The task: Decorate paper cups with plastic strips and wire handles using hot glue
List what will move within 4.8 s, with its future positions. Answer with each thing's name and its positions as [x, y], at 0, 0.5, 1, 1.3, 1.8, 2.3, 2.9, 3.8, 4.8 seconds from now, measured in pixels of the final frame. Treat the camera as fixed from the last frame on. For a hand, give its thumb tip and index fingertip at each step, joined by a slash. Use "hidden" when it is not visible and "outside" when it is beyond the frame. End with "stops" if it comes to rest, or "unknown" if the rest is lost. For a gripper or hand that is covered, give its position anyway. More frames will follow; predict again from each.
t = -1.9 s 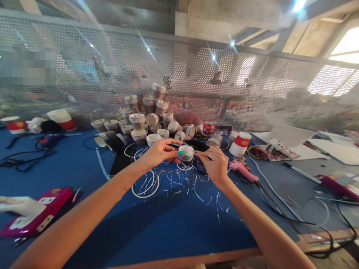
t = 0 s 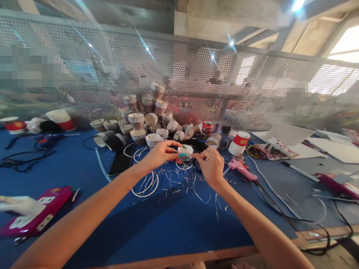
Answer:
small teal cutter: [182, 155] [182, 154] [179, 150] [179, 149] [180, 150] [180, 148] [173, 148] [169, 145] [166, 140]
thin black plastic strip: [173, 147] [173, 147] [171, 144] [172, 144] [172, 144] [171, 145] [165, 145] [162, 143] [157, 139]
left hand: [184, 155]/[183, 147] [184, 154]/[182, 149] [180, 151]/[179, 145] [179, 151]/[179, 145] [181, 150]/[179, 144] [181, 149]/[176, 144] [173, 149]/[169, 142] [170, 146]/[167, 140] [166, 141]/[162, 138]
right hand: [194, 152]/[201, 162] [195, 153]/[201, 164] [190, 156]/[189, 155] [191, 156]/[188, 157] [194, 153]/[191, 153] [193, 152]/[194, 158] [195, 156]/[193, 158] [197, 158]/[197, 160] [197, 158]/[198, 161]

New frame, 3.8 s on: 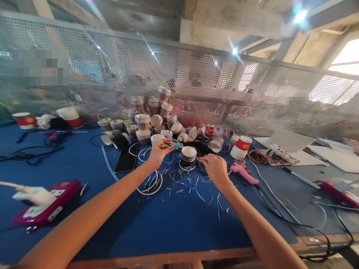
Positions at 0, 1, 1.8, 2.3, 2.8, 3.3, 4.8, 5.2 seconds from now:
small teal cutter: [175, 146] [172, 140] stops
thin black plastic strip: [168, 143] [163, 139] stops
left hand: [176, 147]/[173, 140] [172, 142]/[168, 138] [172, 141]/[168, 138] [171, 141]/[166, 137] [171, 141]/[166, 136] [173, 143]/[168, 138] [173, 142]/[168, 136] [171, 142]/[167, 135]

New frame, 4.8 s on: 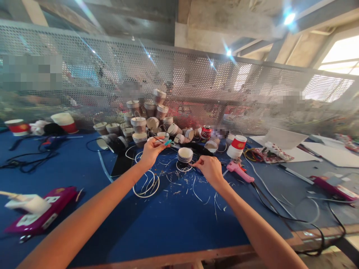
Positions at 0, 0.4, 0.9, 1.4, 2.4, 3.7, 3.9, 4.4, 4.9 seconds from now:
small teal cutter: [168, 143] [167, 143] [168, 145] [167, 143] [168, 143] [164, 142] [166, 142] [169, 144] [161, 134]
thin black plastic strip: [159, 140] [157, 140] [158, 141] [158, 140] [158, 140] [152, 138] [154, 138] [156, 140] [146, 129]
left hand: [168, 144]/[164, 138] [167, 144]/[163, 138] [169, 145]/[165, 138] [168, 144]/[164, 137] [167, 144]/[162, 135] [165, 142]/[163, 135] [165, 142]/[163, 135] [168, 144]/[165, 137] [161, 135]/[158, 127]
right hand: [194, 164]/[197, 166] [195, 163]/[194, 165] [196, 163]/[197, 166] [196, 162]/[197, 165] [195, 164]/[195, 166] [194, 162]/[193, 164] [195, 162]/[194, 164] [197, 159]/[199, 163] [190, 150]/[188, 159]

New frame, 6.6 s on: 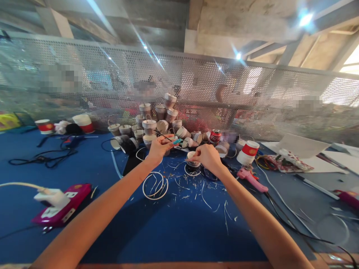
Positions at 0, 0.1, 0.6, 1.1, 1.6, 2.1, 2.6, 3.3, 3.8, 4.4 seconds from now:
right hand: [188, 159]/[195, 159] [189, 159]/[196, 158] [193, 157]/[194, 158] [191, 159]/[196, 158] [196, 156]/[197, 158] [195, 155]/[196, 156] [193, 157]/[198, 156] [197, 155]/[198, 155] stops

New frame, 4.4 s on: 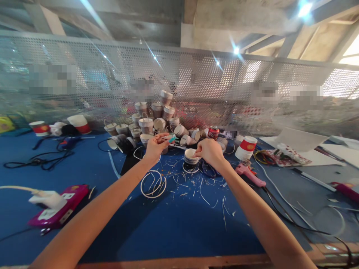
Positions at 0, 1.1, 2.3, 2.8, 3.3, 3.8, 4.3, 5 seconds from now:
small teal cutter: [172, 139] [171, 138] [184, 134] [182, 134] stops
thin black plastic strip: [159, 137] [159, 136] [168, 127] [162, 127] stops
left hand: [172, 141]/[168, 134] [172, 140]/[168, 134] [184, 135]/[181, 130] [183, 136]/[180, 132] [183, 136]/[180, 131] [184, 135]/[181, 133] [182, 135]/[182, 133] [183, 137]/[184, 134]
right hand: [194, 154]/[198, 153] [196, 153]/[196, 153] [198, 148]/[198, 148] [194, 146]/[196, 145] [197, 145]/[198, 146] [198, 144]/[201, 145] stops

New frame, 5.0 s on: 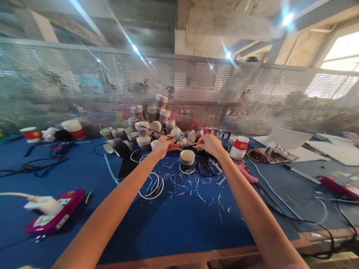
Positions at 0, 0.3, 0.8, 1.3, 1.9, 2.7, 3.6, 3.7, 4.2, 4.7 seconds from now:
pink hot glue gun: [246, 173] [246, 173] [239, 169] [228, 162] [201, 146] stops
right hand: [196, 146]/[197, 147] [213, 146]/[215, 136] [243, 174]/[250, 167] unknown

